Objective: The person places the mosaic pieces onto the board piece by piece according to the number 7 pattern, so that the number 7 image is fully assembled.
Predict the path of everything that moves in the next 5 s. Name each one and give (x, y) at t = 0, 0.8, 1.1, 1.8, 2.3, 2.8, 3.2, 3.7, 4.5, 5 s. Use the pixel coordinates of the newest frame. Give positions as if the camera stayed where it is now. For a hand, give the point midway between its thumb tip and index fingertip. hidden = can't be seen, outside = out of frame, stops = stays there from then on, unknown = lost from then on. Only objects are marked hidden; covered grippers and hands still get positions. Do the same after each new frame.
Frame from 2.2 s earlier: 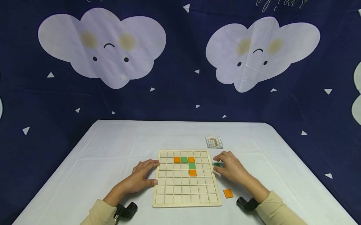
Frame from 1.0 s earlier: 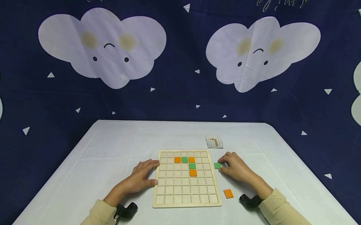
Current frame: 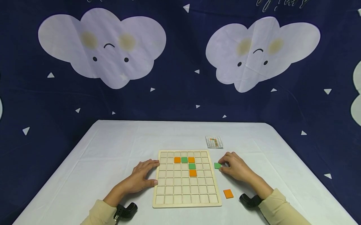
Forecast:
green square mosaic tile: (218, 166) (216, 164) (215, 164) (210, 168) (205, 174) (199, 177) (197, 179) (194, 179) stops
right hand: (220, 167) (219, 166) (218, 166) (213, 170) (208, 175) (202, 179) (199, 180) (197, 181) stops

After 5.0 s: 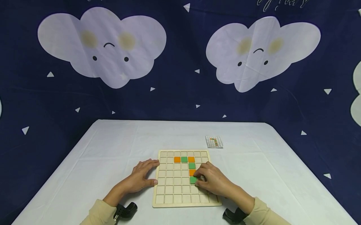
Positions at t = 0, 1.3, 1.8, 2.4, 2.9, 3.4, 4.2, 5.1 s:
right hand: (195, 181) (208, 178) (214, 180) (221, 186) (226, 192) (229, 195) stops

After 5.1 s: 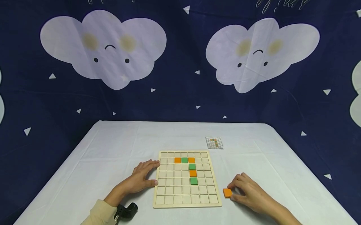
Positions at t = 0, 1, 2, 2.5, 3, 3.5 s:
orange square mosaic tile: (227, 193) (216, 186) (203, 186) (198, 188) (195, 189) (195, 189)
right hand: (230, 194) (219, 188) (205, 188) (200, 188) (197, 191) (197, 191)

